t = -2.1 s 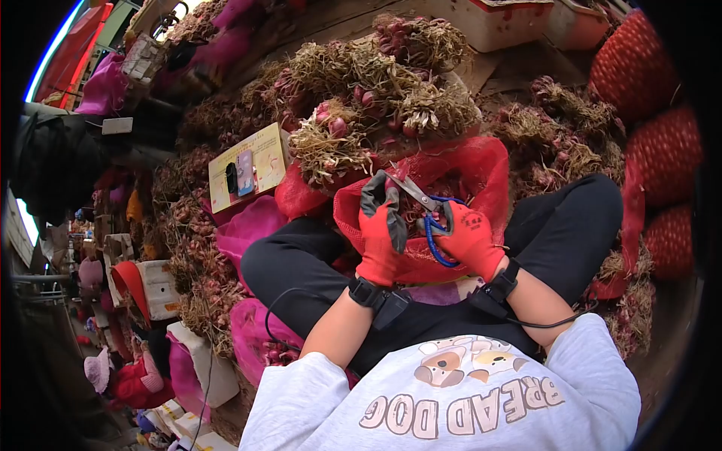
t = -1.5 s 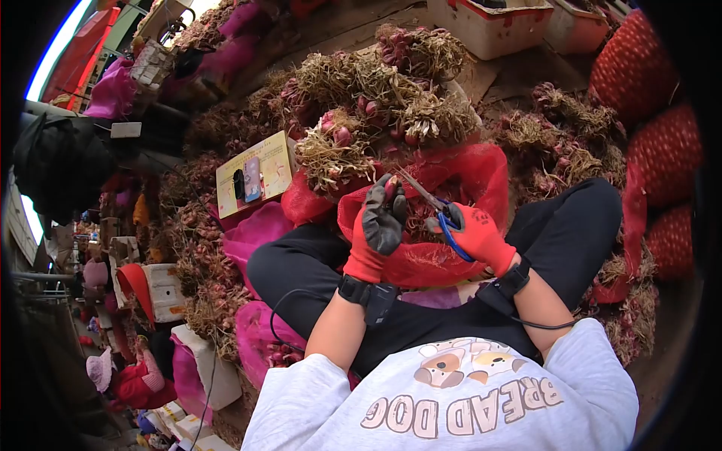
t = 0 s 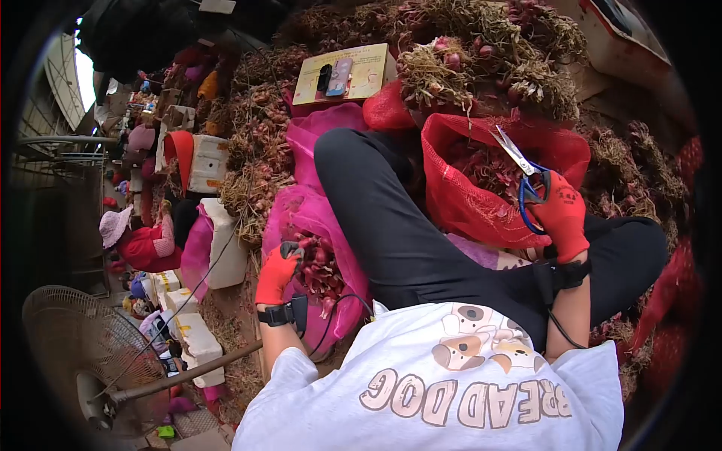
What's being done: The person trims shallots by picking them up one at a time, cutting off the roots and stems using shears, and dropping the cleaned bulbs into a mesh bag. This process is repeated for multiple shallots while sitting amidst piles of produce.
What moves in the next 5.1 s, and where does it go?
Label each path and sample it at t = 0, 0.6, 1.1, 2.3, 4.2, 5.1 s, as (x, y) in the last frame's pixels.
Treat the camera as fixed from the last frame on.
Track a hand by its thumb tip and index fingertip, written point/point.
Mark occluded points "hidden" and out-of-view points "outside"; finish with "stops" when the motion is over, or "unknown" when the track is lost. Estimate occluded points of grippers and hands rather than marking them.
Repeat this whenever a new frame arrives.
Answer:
blue-handled shears: (527, 170) (574, 109) (556, 106) (537, 103) (529, 133) (527, 141)
plump pink shallot: hidden (504, 85) (504, 82) (489, 87) (520, 157) (513, 167)
left hand: (296, 256)/(295, 250) (505, 96)/(499, 76) (506, 91)/(501, 81) (468, 84)/(483, 83) (503, 164)/(509, 134) (492, 176)/(497, 154)
right hand: (527, 196)/(541, 178) (575, 126)/(584, 124) (557, 114)/(565, 131) (534, 114)/(530, 122) (520, 169)/(517, 156) (523, 157)/(514, 159)

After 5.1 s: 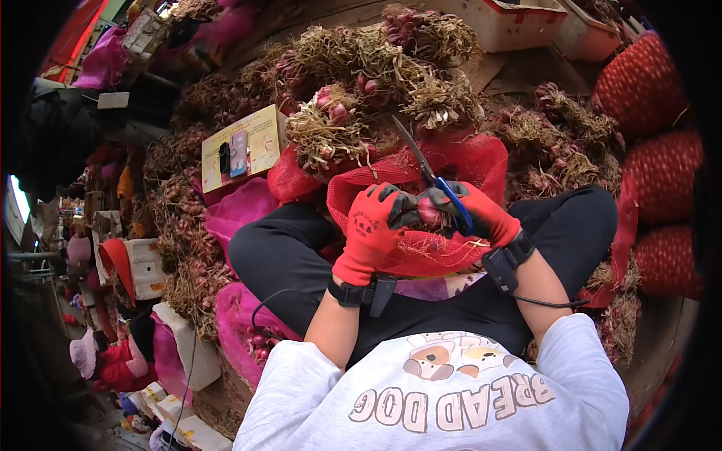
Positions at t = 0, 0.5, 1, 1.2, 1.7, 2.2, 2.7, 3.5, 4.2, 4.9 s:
blue-handled shears: (434, 179) (438, 176) (435, 175) (427, 177) (439, 168) (446, 167) (434, 175) (435, 189) (447, 189) (434, 226)
plump pink shallot: (428, 210) (426, 204) (423, 186) (419, 188) (423, 194) (427, 203) (385, 175) (398, 183) (402, 201) (382, 213)
left hand: (409, 224)/(407, 202) (409, 225)/(410, 202) (396, 182)/(410, 193) (401, 195)/(404, 188) (397, 182)/(405, 199) (417, 195)/(423, 192) (363, 173)/(380, 168) (382, 182)/(395, 173) (383, 185)/(407, 196) (368, 211)/(380, 192)
right hand: (435, 200)/(426, 202) (431, 196)/(423, 187) (425, 197)/(422, 172) (419, 201)/(416, 182) (436, 182)/(432, 183) (440, 183)/(434, 181) (430, 203)/(443, 177) (443, 208)/(427, 206) (447, 209)/(450, 210) (432, 249)/(443, 232)

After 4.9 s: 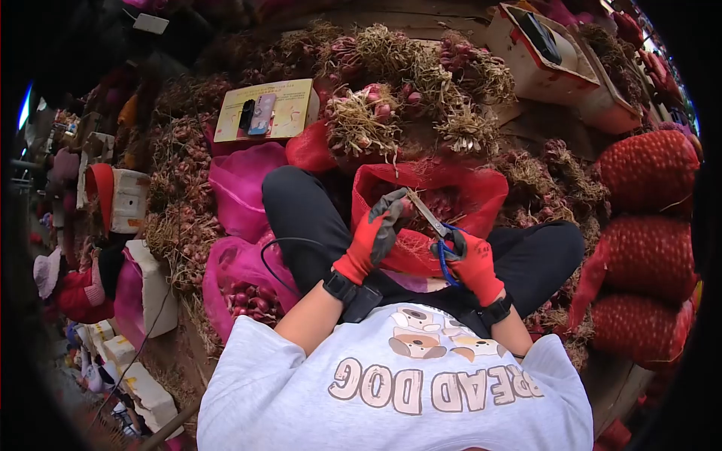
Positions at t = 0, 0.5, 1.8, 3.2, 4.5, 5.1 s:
blue-handled shears: (441, 231) (445, 236) (442, 237) (455, 249) (455, 251) (460, 259)
plump pink shallot: (404, 209) (411, 212) (414, 225) (413, 213) (415, 217) (415, 225)
left hand: (395, 204)/(405, 191) (397, 212)/(406, 198) (416, 226)/(421, 210) (415, 224)/(418, 202) (410, 222)/(423, 203) (405, 220)/(423, 208)
right hand: (435, 249)/(446, 238) (442, 252)/(447, 247) (438, 255)/(453, 241) (448, 265)/(460, 256) (453, 268)/(470, 259) (454, 276)/(467, 267)

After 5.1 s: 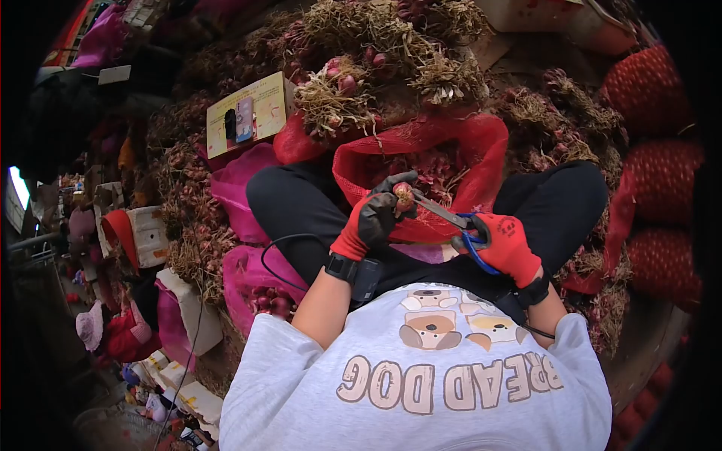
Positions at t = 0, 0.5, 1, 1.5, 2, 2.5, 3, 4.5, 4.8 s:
blue-handled shears: (461, 223) (460, 225) (453, 221) (448, 205) (455, 201) (397, 191) (429, 187) (437, 171) (451, 163)
plump pink shallot: (403, 196) (404, 198) (407, 203) (386, 190) (397, 203) (395, 210) (402, 209) (413, 207) (325, 231)
left hand: (388, 194)/(409, 175) (389, 195)/(414, 179) (395, 196)/(413, 182) (379, 181)/(397, 187) (392, 189)/(415, 201) (398, 201)/(398, 208) (406, 204)/(412, 204) (405, 208)/(408, 200) (320, 236)/(324, 228)
right hand: (457, 244)/(472, 231) (454, 244)/(473, 230) (450, 237)/(465, 233) (445, 224)/(461, 209) (450, 218)/(463, 208) (402, 212)/(403, 188) (417, 206)/(413, 187) (425, 191)/(418, 191) (441, 176)/(432, 177)

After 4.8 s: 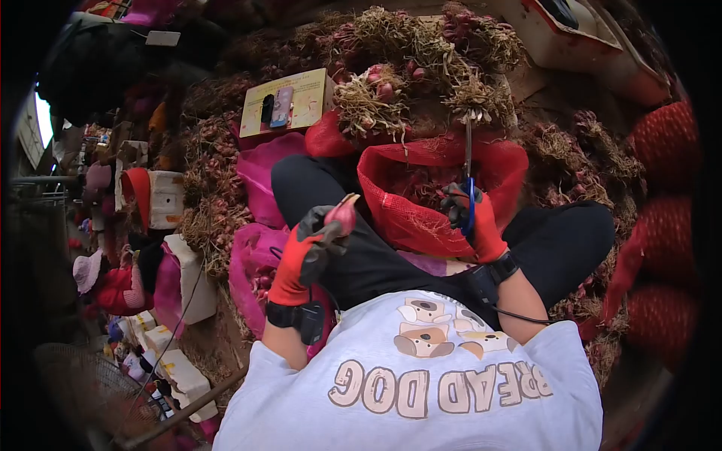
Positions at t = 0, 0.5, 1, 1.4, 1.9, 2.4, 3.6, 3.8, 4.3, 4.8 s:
blue-handled shears: (469, 180) (466, 177) (485, 176) (520, 171) (474, 154) (462, 150) (441, 133) (442, 132) (487, 120) (510, 129)
plump pink shallot: (341, 219) (263, 297) hidden hidden hidden hidden hidden hidden hidden hidden
pink shallot with pale stem: hidden hidden hidden (455, 108) (419, 103) (406, 106) (402, 111) (403, 113) (373, 112) (362, 133)
bundle of dried shallot stems: (481, 99) (481, 99) (481, 99) (481, 99) (458, 105) (449, 106) (445, 104) (446, 105) (422, 120) (475, 119)
left hand: (335, 222)/(340, 217) (269, 300)/(263, 297) (395, 134)/(402, 129) (471, 125)/(453, 110) (422, 108)/(423, 97) (415, 112)/(419, 107) (406, 105)/(414, 112) (407, 106)/(415, 111) (374, 122)/(383, 113) (362, 135)/(376, 126)
right hand: (457, 191)/(449, 191) (460, 181)/(452, 187) (485, 199)/(498, 185) (510, 181)/(509, 178) (473, 165)/(470, 176) (462, 160)/(452, 163) (438, 142)/(431, 145) (437, 139)/(434, 151) (470, 141)/(481, 130) (500, 140)/(507, 123)

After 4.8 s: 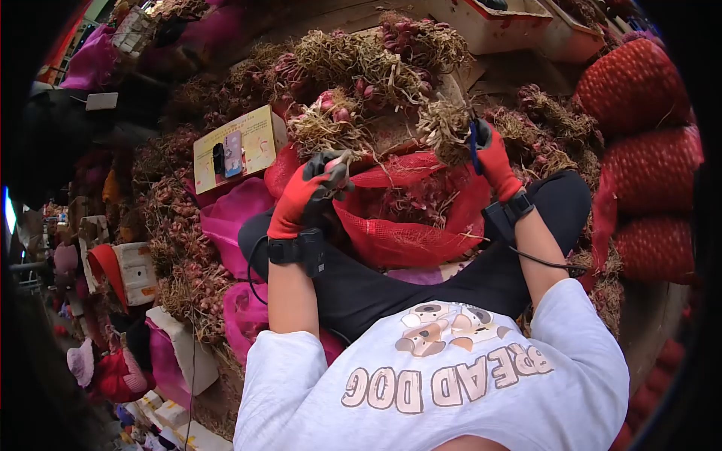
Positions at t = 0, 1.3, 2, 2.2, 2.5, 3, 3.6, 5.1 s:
blue-handled shears: (473, 126) (444, 226) (464, 203) (490, 213) (471, 205) (452, 181) (444, 177) (436, 207)
pink shallot with pale stem: (335, 167) hidden hidden hidden hidden (405, 191) (406, 196) (400, 191)
bundle of dried shallot stems: (447, 129) (439, 243) stops
left hand: (337, 169)/(346, 156) (365, 254)/(367, 240) (401, 226)/(408, 219) (389, 182)/(376, 156) (411, 253)/(406, 245) (407, 199)/(411, 187) (404, 200)/(411, 200) (383, 194)/(393, 188)
right hand: (466, 140)/(468, 121) (460, 229)/(457, 216) (479, 206)/(482, 195) (493, 227)/(492, 220) (485, 207)/(487, 197) (457, 199)/(453, 198) (433, 198)/(429, 189) (434, 227)/(446, 210)

